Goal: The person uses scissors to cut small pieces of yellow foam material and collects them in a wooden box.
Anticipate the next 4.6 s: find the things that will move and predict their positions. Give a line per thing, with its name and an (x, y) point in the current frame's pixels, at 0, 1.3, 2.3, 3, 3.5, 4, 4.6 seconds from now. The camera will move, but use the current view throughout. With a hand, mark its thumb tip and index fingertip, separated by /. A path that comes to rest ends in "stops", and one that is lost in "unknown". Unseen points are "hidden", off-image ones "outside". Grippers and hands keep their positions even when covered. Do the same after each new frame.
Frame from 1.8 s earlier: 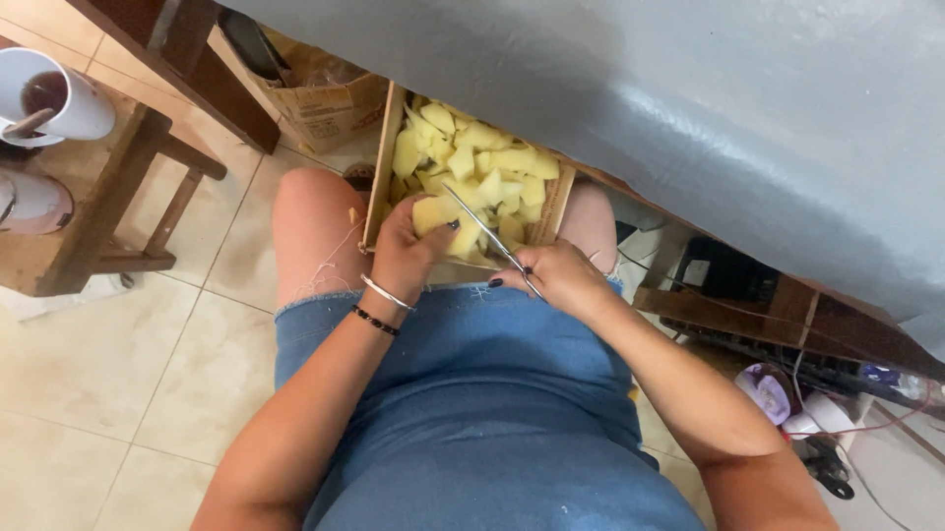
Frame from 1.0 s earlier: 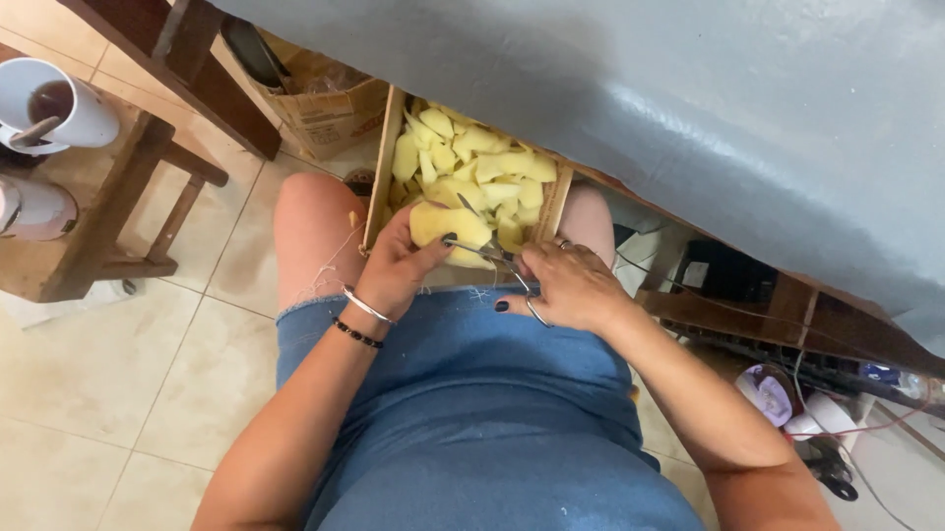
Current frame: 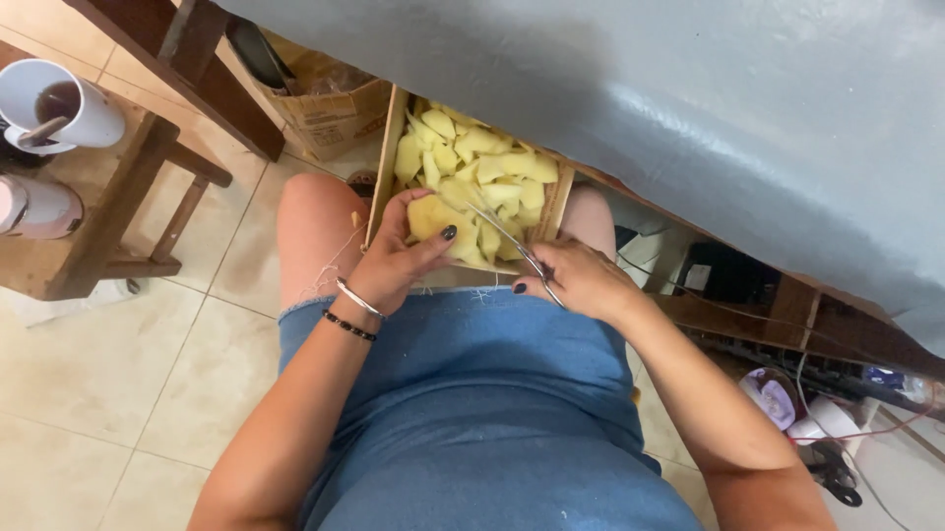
metal scissors: (520, 251) (513, 214) (513, 249) (501, 239) (528, 261) (627, 274) (601, 282)
small yellow foam piece: (440, 223) (469, 185) (468, 220) (450, 214) (419, 245) (588, 261) (567, 260)
left hand: (456, 234)/(430, 193) (469, 201)/(464, 162) (472, 237)/(474, 213) (457, 218)/(454, 195) (437, 264)/(422, 227) (540, 226)/(560, 187) (502, 213)/(512, 188)
right hand: (515, 284)/(539, 277) (509, 244)/(540, 256) (503, 296)/(531, 263) (498, 275)/(525, 280) (528, 309)/(530, 274) (583, 286)/(591, 293) (563, 285)/(577, 289)

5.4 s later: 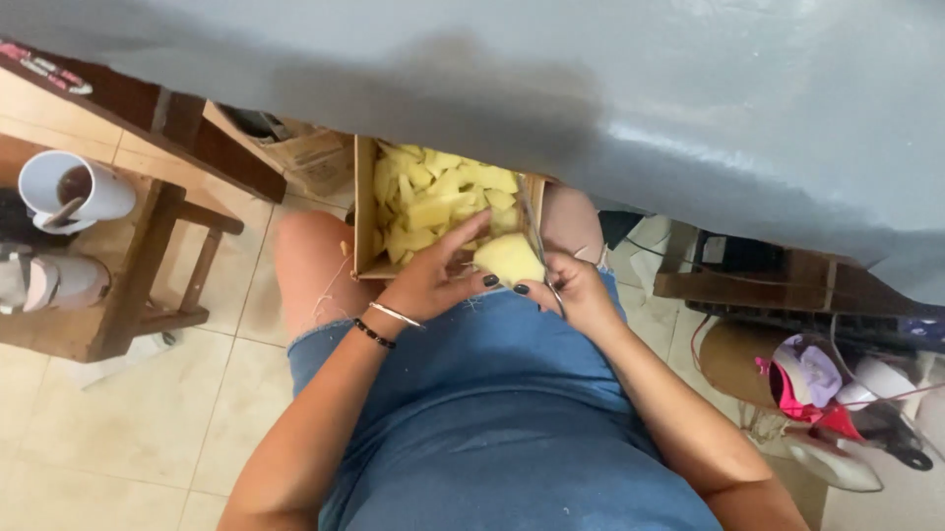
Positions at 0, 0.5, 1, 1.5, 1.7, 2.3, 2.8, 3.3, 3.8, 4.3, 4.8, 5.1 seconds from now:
metal scissors: (537, 248) (516, 271) (482, 276) (488, 264) (512, 263) (486, 265) (485, 262) (495, 267) (481, 266) (486, 265) (521, 267) (486, 270)
small yellow foam piece: (508, 260) (436, 267) (437, 267) (426, 260) (421, 256) (439, 254) (427, 250) (432, 254) (440, 253) (439, 254) (424, 245) (432, 246)
left hand: (493, 284)/(486, 209) (442, 286)/(425, 227) (443, 282)/(440, 248) (439, 276)/(425, 233) (437, 279)/(413, 218) (442, 269)/(440, 241) (432, 257)/(422, 228) (438, 273)/(430, 226) (444, 263)/(443, 239) (442, 260)/(440, 237) (420, 247)/(415, 221) (427, 252)/(424, 222)
right hand: (519, 286)/(528, 271) (517, 322)/(534, 287) (483, 316)/(511, 294) (493, 302)/(518, 303) (497, 299)/(521, 284) (486, 313)/(514, 284) (487, 297)/(518, 296) (497, 315)/(517, 280) (484, 300)/(513, 289) (489, 300)/(514, 300) (502, 295)/(518, 277) (487, 318)/(512, 288)

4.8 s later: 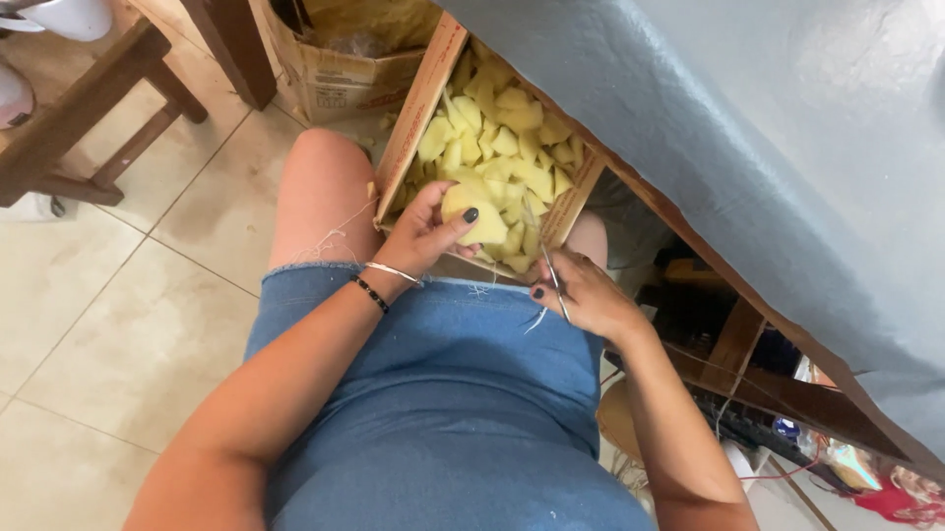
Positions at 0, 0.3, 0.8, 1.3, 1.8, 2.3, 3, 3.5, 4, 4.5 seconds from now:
metal scissors: (551, 270) (515, 261) (506, 250) (523, 247) (538, 254) (507, 255) (536, 250) (514, 250) (505, 248) (530, 244)
left hand: (472, 214)/(468, 186) (477, 221)/(475, 191) (473, 213)/(473, 202) (470, 215)/(465, 183) (467, 229)/(457, 189) (472, 236)/(467, 203) (476, 221)/(471, 182) (479, 243)/(485, 203) (473, 231)/(480, 217) (468, 225)/(466, 185)
right hand: (525, 290)/(540, 278) (502, 307)/(529, 286) (493, 281)/(519, 291) (512, 280)/(524, 288) (525, 288)/(538, 279) (494, 291)/(522, 285) (519, 276)/(535, 275) (499, 290)/(536, 269) (497, 282)/(530, 288) (515, 274)/(533, 276)

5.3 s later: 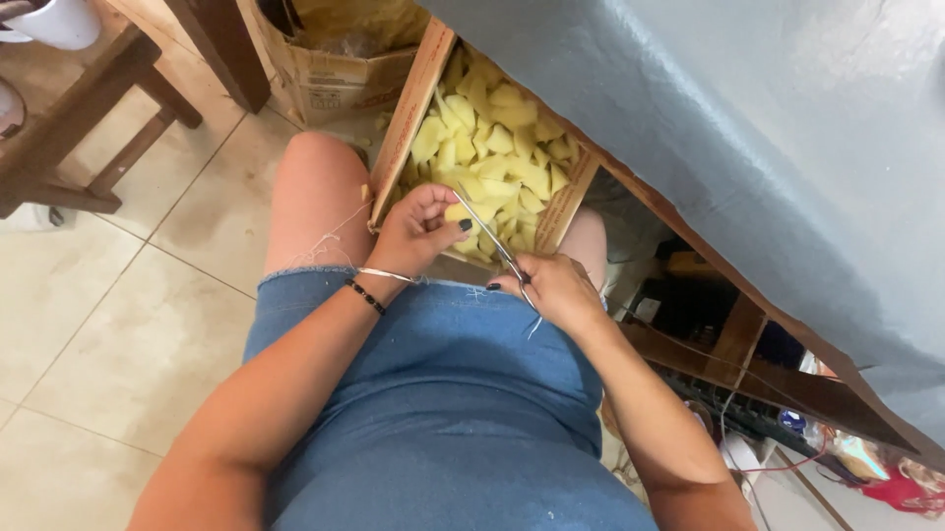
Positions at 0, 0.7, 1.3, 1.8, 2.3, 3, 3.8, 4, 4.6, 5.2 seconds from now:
metal scissors: (499, 246) (512, 247) (498, 249) (509, 246) (513, 252) (525, 244) (503, 249) (505, 248) (568, 251) (563, 245)
small yellow foam piece: (461, 217) (478, 215) (481, 225) (473, 217) (486, 219) (470, 207) hidden hidden hidden hidden
left hand: (465, 232)/(458, 201) (462, 236)/(470, 194) (469, 237)/(471, 211) (469, 230)/(467, 198) (471, 223)/(473, 212) (464, 205)/(464, 199) (463, 218)/(466, 214) (460, 219)/(461, 211) (508, 260)/(532, 222) (515, 240)/(545, 202)
right hand: (493, 282)/(518, 288) (498, 292)/(530, 274) (491, 288)/(519, 283) (498, 273)/(522, 281) (501, 294)/(523, 271) (504, 272)/(528, 268) (493, 277)/(525, 287) (495, 277)/(516, 283) (551, 244)/(556, 237) (558, 244)/(552, 235)

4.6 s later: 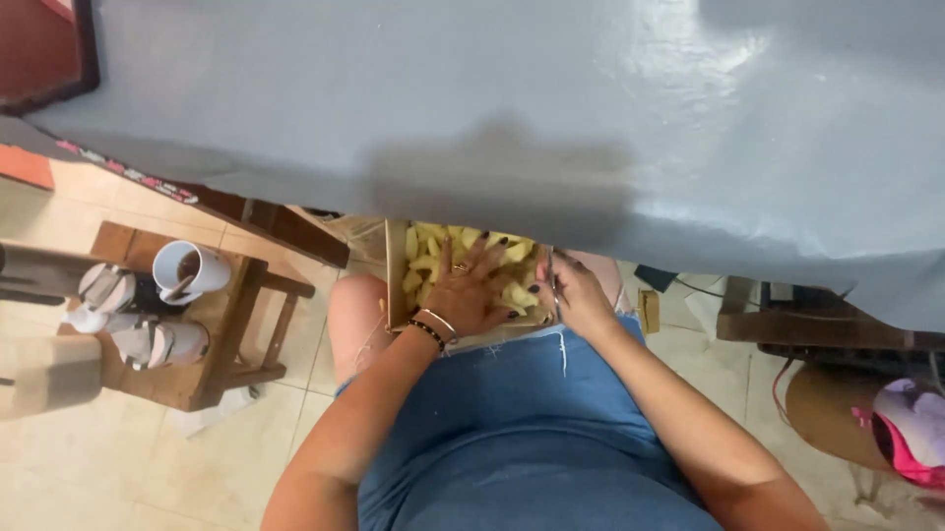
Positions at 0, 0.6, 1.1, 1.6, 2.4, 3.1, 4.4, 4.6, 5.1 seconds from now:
metal scissors: (552, 283) (547, 280) (546, 268) (538, 268) (522, 283) (531, 274) hidden hidden (560, 292)
wooden box of foam scraps: (467, 274) (467, 274) (467, 274) (467, 274) (467, 274) (465, 267) (498, 223) (490, 223) (507, 277)
left hand: (507, 312)/(515, 271) (500, 295)/(517, 250) (475, 298)/(496, 252) (378, 425)/(367, 379) (323, 323)/(321, 313) (417, 266)/(426, 222) (201, 317)/(195, 324) (319, 335)/(291, 310) (413, 319)/(411, 295)
right hand: (533, 284)/(537, 276) (542, 281)/(534, 275) (532, 277)/(537, 270) (521, 284)/(533, 278) (516, 306)/(525, 294) (519, 296)/(527, 280) (532, 229)/(551, 224) (534, 232)/(552, 224) (558, 325)/(580, 328)

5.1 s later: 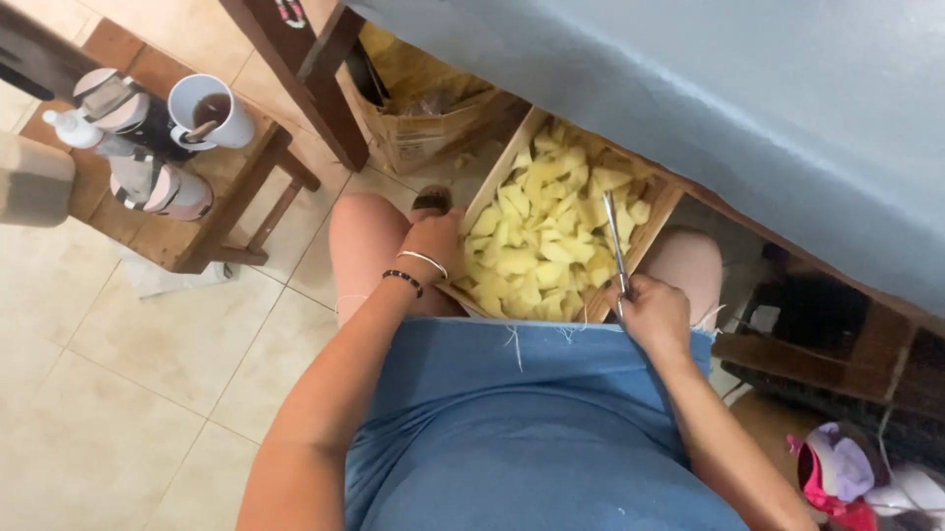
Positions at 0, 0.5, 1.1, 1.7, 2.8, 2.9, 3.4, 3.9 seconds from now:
metal scissors: (619, 258) (582, 218) (673, 227) (650, 206) (635, 204) (630, 201) (651, 207) hidden
wooden box of foam scraps: (554, 229) (522, 223) (508, 209) stops
large yellow foam sheet: (413, 71) (413, 71) (413, 71) (410, 44) hidden hidden hidden (531, 167)
left hand: (464, 240)/(465, 215) (451, 221)/(452, 221) (470, 124)/(463, 116) (409, 63)/(376, 66) (451, 35)/(456, 17) (451, 40)/(455, 22) (474, 91)/(468, 79) (482, 134)/(485, 140)
right hand: (608, 289)/(625, 298) (595, 250)/(599, 255) (652, 220)/(662, 222) (628, 204)/(649, 210) (619, 213)/(629, 203) (615, 209)/(625, 202) (633, 202)/(648, 191) (659, 189)/(658, 209)

